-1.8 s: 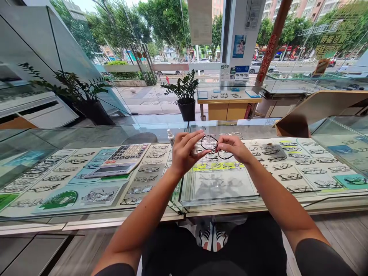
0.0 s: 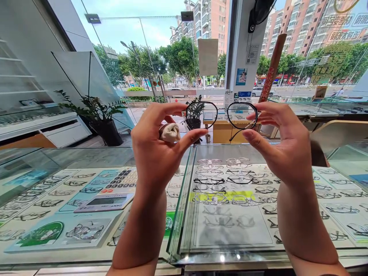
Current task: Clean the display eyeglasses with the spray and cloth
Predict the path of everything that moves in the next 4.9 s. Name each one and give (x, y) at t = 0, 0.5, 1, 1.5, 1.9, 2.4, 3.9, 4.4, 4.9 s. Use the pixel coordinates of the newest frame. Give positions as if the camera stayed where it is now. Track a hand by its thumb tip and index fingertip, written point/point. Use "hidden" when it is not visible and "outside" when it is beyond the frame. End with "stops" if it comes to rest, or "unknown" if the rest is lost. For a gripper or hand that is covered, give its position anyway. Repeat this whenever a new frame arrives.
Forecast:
beige cleaning cloth: (170, 133) (170, 135) (171, 134) (171, 134) (171, 134) (177, 133) (177, 134) (180, 133) (181, 134)
right hand: (244, 133)/(252, 106) (244, 134)/(250, 109) (244, 134)/(250, 108) (245, 134)/(251, 109) (244, 134)/(251, 109) (245, 136)/(255, 109) (245, 132)/(250, 108) (242, 132)/(245, 111) (242, 133)/(245, 113)

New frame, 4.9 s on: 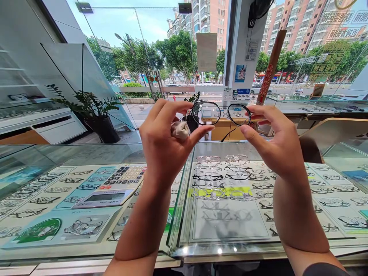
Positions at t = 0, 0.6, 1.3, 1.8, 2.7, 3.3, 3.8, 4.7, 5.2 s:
black round-frame eyeglasses: (223, 113) (219, 113) (220, 112) (219, 108) (222, 104) (227, 108) stops
beige cleaning cloth: (181, 130) (175, 126) (176, 127) (175, 124) (184, 127) stops
left hand: (213, 128)/(198, 110) (207, 127)/(194, 109) (207, 127)/(192, 106) (208, 126)/(191, 100) (213, 123)/(189, 100) (215, 126)/(189, 102) (216, 127)/(190, 103) (219, 127)/(195, 102) (220, 129)/(192, 107)
right hand: (241, 129)/(244, 110) (238, 129)/(246, 109) (238, 127)/(246, 106) (238, 125)/(248, 103) (244, 122)/(251, 95) (272, 111)/(262, 100) (269, 108)/(259, 104) (271, 108)/(260, 104) (270, 106)/(266, 107)

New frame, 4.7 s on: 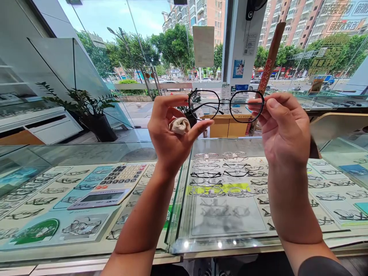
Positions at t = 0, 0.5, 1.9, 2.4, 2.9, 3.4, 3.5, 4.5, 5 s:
black round-frame eyeglasses: (225, 105) (225, 105) (238, 108) (243, 106) (221, 141) (235, 180) stops
beige cleaning cloth: (180, 126) (178, 126) (199, 142) (202, 145) (175, 142) (176, 158) (175, 158) (179, 158) (182, 167)
left hand: (215, 124)/(189, 98) (215, 126)/(186, 103) (211, 115)/(219, 124) (221, 119)/(224, 135) (202, 153)/(191, 147) (200, 176)/(187, 165) (199, 173)/(185, 163) (189, 168)/(181, 167) (190, 173)/(179, 178)
right hand: (268, 104)/(257, 99) (267, 101)/(263, 103) (234, 132)/(234, 120) (238, 129)/(240, 125) (232, 155)/(231, 152) (243, 182)/(244, 183) (244, 183)/(246, 184) (243, 171)/(244, 172) (244, 164)/(243, 166)

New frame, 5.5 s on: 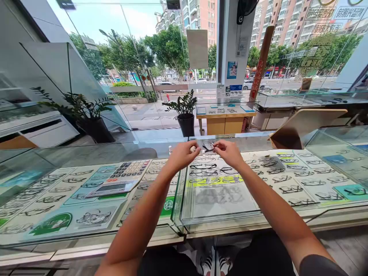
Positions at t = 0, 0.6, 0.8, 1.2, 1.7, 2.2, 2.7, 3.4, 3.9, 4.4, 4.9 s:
thin dark-frame eyeglasses: (208, 147) (205, 156) (207, 157) (207, 157) (209, 156) (211, 160) (210, 157) (211, 153) (213, 151) (221, 143) (227, 144)
beige cleaning cloth: (193, 150) (194, 160) (195, 159) (194, 159) (192, 158) (187, 156) (182, 153) (204, 157) (204, 157) (196, 162) (160, 148)
left hand: (201, 151)/(198, 154) (206, 157)/(203, 162) (207, 157)/(204, 162) (206, 158)/(204, 163) (204, 156)/(202, 161) (194, 152)/(195, 155) (187, 149)/(186, 149) (206, 163)/(209, 162) (207, 164)/(207, 164) (203, 158)/(203, 155) (164, 143)/(163, 143)
right hand: (215, 149)/(213, 148) (209, 159)/(206, 159) (209, 155)/(210, 155) (209, 157)/(209, 159) (212, 155)/(212, 158) (213, 157)/(214, 159) (213, 155)/(215, 157) (214, 152)/(217, 155) (217, 150)/(218, 152) (226, 144)/(225, 145) (229, 142)/(229, 143)

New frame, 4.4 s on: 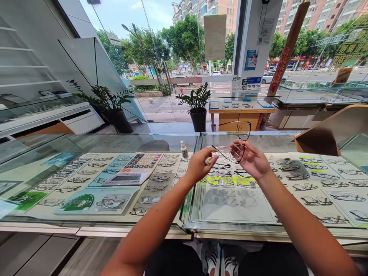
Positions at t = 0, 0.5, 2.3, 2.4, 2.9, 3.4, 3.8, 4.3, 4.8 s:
thin dark-frame eyeglasses: (239, 141) (247, 142) (223, 159) (221, 160) (229, 155) (234, 150) stops
beige cleaning cloth: (209, 160) (172, 141) hidden hidden hidden hidden hidden hidden (191, 147)
small spray bottle: (184, 150) (184, 150) (205, 153) (206, 154) (215, 161) (185, 140) (186, 147) (189, 149) (189, 149)
left hand: (217, 157)/(216, 153) (176, 136)/(174, 137) (211, 148)/(211, 151) (213, 150)/(211, 153) (224, 162)/(220, 160) (191, 141)/(190, 140) (193, 147)/(190, 147) (191, 143)/(184, 143) (193, 147)/(187, 137)
right hand: (245, 143)/(244, 144) (249, 141)/(249, 142) (222, 160)/(222, 162) (220, 162)/(221, 164) (229, 152)/(229, 154) (234, 148)/(233, 150) stops

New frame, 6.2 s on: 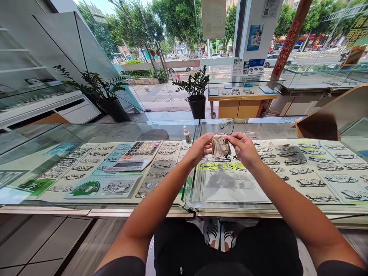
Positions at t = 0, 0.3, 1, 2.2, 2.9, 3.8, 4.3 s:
beige cleaning cloth: (220, 146) (220, 146) (219, 148) (225, 157) (220, 156) (218, 153) (212, 145)

